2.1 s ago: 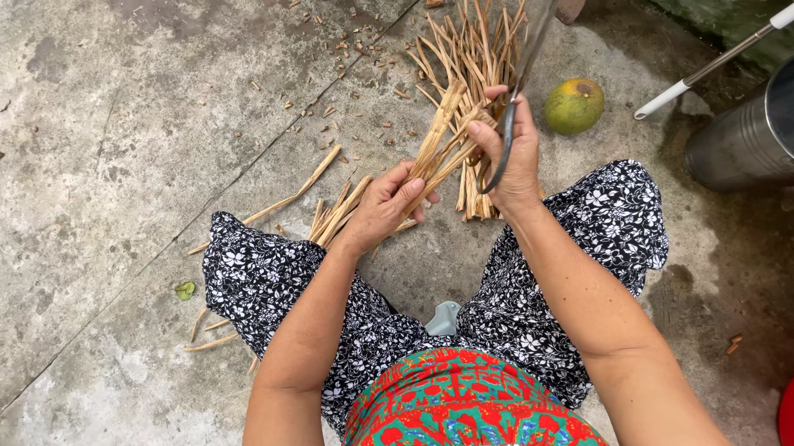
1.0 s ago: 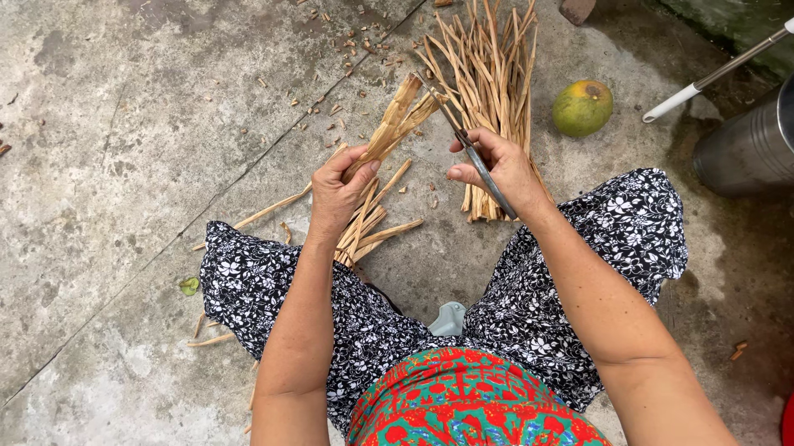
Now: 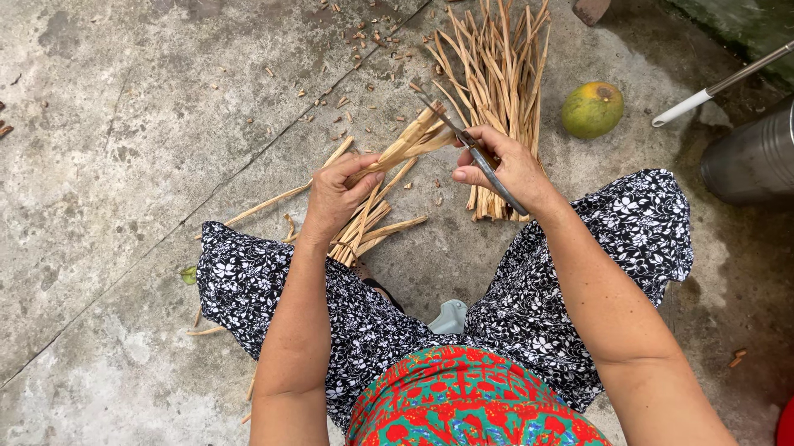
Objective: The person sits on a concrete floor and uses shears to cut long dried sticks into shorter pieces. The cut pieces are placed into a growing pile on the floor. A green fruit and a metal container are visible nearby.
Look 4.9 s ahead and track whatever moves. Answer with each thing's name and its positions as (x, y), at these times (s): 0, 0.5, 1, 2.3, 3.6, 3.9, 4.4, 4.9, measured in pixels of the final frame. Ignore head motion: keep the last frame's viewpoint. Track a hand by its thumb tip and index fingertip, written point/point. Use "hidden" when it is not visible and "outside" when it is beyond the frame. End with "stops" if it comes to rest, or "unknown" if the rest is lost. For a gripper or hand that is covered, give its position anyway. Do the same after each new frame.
metal shears: (469, 142) (465, 148) (485, 130) (430, 170) (411, 217) (407, 196) (402, 222) (411, 210)
bunch of dried stalks: (375, 166) (371, 166) (236, 130) (299, 145) (145, 200) (145, 203) (59, 175) (102, 213)
left hand: (381, 177)/(380, 156) (377, 177)/(377, 159) (244, 140)/(239, 118) (270, 137)/(290, 120) (68, 220)/(56, 189) (79, 222)/(69, 188) outside outside/(4, 240)
right hand: (452, 176)/(458, 147) (447, 175)/(458, 158) (464, 146)/(468, 142) (401, 199)/(408, 178) (391, 237)/(399, 216) (392, 213)/(396, 212) (388, 230)/(393, 236) (398, 214)/(400, 222)

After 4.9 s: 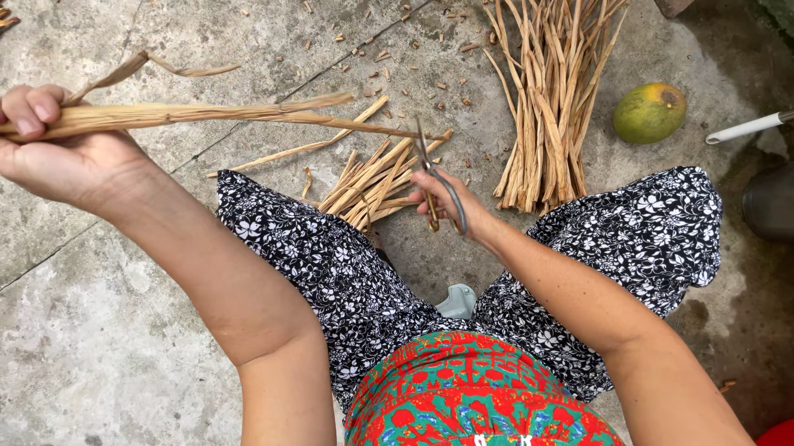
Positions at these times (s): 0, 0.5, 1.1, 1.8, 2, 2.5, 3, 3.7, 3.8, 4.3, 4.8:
metal shears: (431, 173) (446, 147) (485, 128) (464, 174) (479, 182) (566, 147) (537, 166) (544, 172) (546, 173) (567, 175) (576, 149)
bunch of dried stalks: (105, 118) (108, 139) (204, 76) (369, 148) (375, 146) (555, 119) (550, 138) (535, 154) (532, 154) hidden hidden
bunch of dried stalks: hidden hidden hidden hidden hidden hidden hidden hidden hidden (350, 203) (334, 177)
left hand: outside outside/(4, 155) (228, 33)/outside (441, 188)/(438, 167) (409, 160)/(400, 155) (371, 66)/(375, 27) (349, 93)/(347, 69) (293, 133)/(291, 122) (312, 153)/(313, 143) (355, 202)/(348, 190) (338, 183)/(341, 173)
right hand: (418, 175)/(416, 184) (435, 155)/(432, 166) (456, 128)/(467, 117) (452, 192)/(461, 173) (466, 198)/(469, 183) (548, 145)/(554, 144) (522, 179)/(551, 160) (524, 182)/(553, 172) (524, 183)/(556, 170) (546, 180)/(569, 178) (555, 164)/(575, 150)

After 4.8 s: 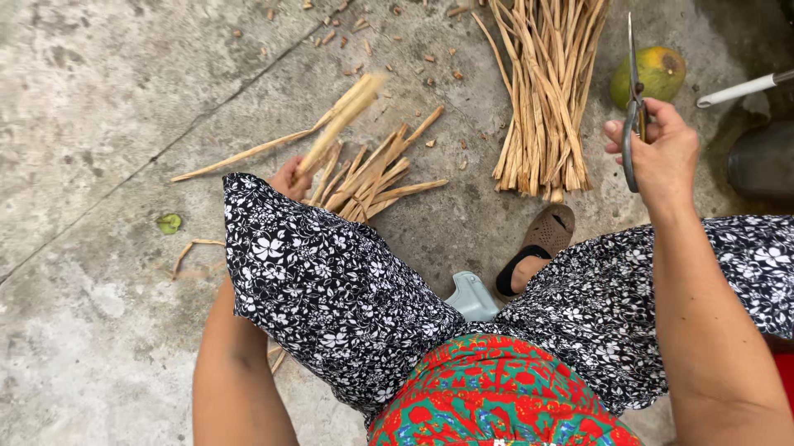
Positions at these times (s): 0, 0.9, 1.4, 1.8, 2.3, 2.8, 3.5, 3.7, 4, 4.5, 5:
metal shears: (636, 102) (652, 54) (719, 34) (746, 38) (709, 45) (714, 54) (704, 45) (606, 75) (569, 86) (549, 89) (535, 90)
bunch of dried stalks: (310, 159) (498, 96) (501, 109) (516, 124) (502, 127) (487, 118) (464, 105) (428, 80) (417, 77) (408, 86) (396, 82)
left hand: (317, 166)/(319, 152) (483, 130)/(482, 130) (463, 148)/(459, 151) (490, 158)/(485, 147) (521, 125)/(524, 120) (505, 123)/(545, 72) (513, 115)/(512, 90) (474, 89)/(473, 64) (457, 91)/(455, 68) (458, 97)/(453, 78) (444, 88)/(440, 75)
right hand: (608, 124)/(631, 103) (582, 81)/(586, 56) (642, 48)/(662, 23) (649, 66)/(683, 14) (607, 90)/(634, 26) (612, 79)/(655, 30) (650, 61)/(658, 11) (564, 103)/(565, 53) (533, 131)/(537, 74) (514, 131)/(522, 98) (503, 136)/(511, 105)

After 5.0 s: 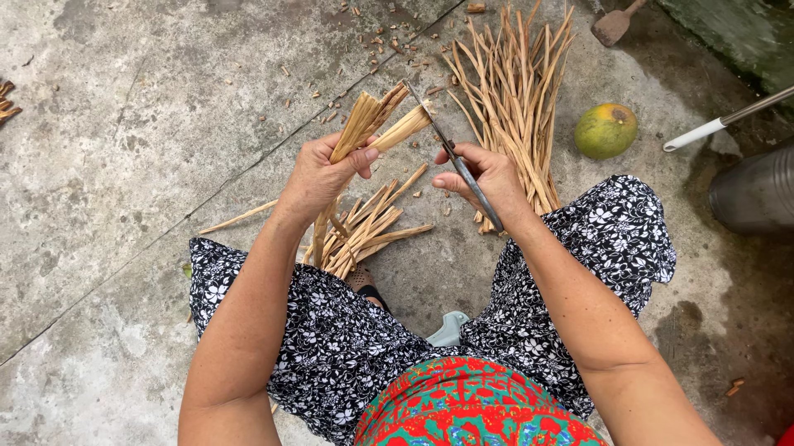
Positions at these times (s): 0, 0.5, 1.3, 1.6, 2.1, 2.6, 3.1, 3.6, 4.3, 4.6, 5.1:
metal shears: (452, 151) (470, 135) (486, 122) (522, 112) (617, 85) (510, 127) (429, 187) (439, 148) (413, 171) (428, 157) (410, 193)
bunch of dried stalks: (345, 151) (352, 154) (374, 174) (431, 181) (445, 140) (228, 86) (154, 109) (132, 149) (146, 150) (170, 142) (165, 134)
left hand: (376, 153)/(379, 145) (380, 152)/(388, 143) (416, 180)/(414, 173) (453, 192)/(448, 179) (407, 153)/(405, 167) (174, 64)/(190, 51) (74, 124)/(81, 103) (43, 171)/(49, 148) (60, 158)/(66, 140) (109, 137)/(116, 118) (98, 135)/(104, 115)
right hand: (431, 184)/(439, 163) (447, 159)/(450, 141) (455, 159)/(466, 120) (477, 141)/(495, 107) (563, 108)/(588, 75) (494, 142)/(485, 129) (417, 202)/(411, 188) (447, 151)/(422, 159) (407, 184)/(399, 177) (425, 166)/(410, 164) (394, 201)/(394, 197)

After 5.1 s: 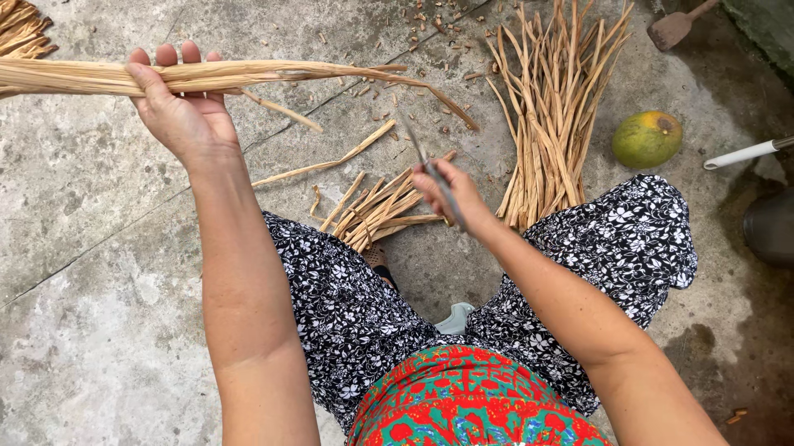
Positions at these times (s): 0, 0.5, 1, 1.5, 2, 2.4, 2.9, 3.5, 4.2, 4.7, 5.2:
metal shears: (428, 171) (408, 156) (433, 154) (471, 143) (489, 201) (610, 154) (570, 181) (599, 216) (739, 295) (685, 221) (631, 175)
bunch of dried stalks: (192, 77) (244, 52) (248, 41) (384, 149) (376, 148) (612, 127) (596, 156) (591, 193) (575, 184) stops
bunch of dried stalks: (323, 166) (323, 166) (323, 166) (323, 166) (323, 166) (323, 166) (323, 166) (323, 166) (350, 208) (347, 256) (379, 144)
left hand: (127, 68)/(135, 50) (218, 36)/(232, 20) (222, 11)/outside (411, 152)/(419, 144) (420, 173)/(409, 161) (409, 70)/(423, 46) (397, 119)/(409, 95) (333, 179)/(324, 169) (370, 222)/(366, 217) (362, 264)/(344, 256) (361, 159)/(362, 153)
right hand: (411, 177)/(411, 173) (388, 196)/(412, 147) (410, 182)/(434, 146) (449, 177)/(478, 129) (467, 213)/(473, 197) (585, 145)/(602, 147) (557, 190)/(584, 174) (569, 224)/(610, 213) (713, 279)/(725, 268) (660, 230)/(667, 224) (609, 190)/(613, 175)

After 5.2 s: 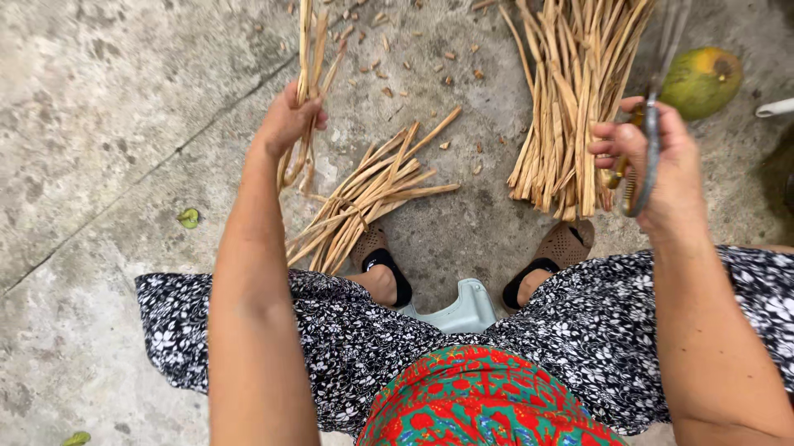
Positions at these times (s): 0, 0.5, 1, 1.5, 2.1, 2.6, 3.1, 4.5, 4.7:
metal shears: (650, 109) (589, 63) (668, 44) (607, 63) (654, 50) (538, 108) (535, 107) (574, 87) (526, 108)
bunch of dried stalks: (306, 99) (497, 182) (581, 201) (581, 204) (533, 191) (473, 179) (476, 175) (456, 195) (455, 199)
left hand: (326, 96)/(327, 89) (443, 135)/(447, 131) (468, 174)/(488, 161) (496, 131)/(500, 126) (473, 121)/(479, 121) (439, 90)/(448, 101) (444, 90)/(458, 96) (453, 133)/(458, 133) (453, 139)/(456, 142)
right hand: (620, 129)/(627, 108) (533, 112)/(557, 60) (587, 77)/(624, 31) (524, 107)/(568, 52) (583, 74)/(608, 38) (503, 156)/(521, 94) (501, 154)/(513, 109) (532, 119)/(546, 79) (499, 154)/(508, 105)

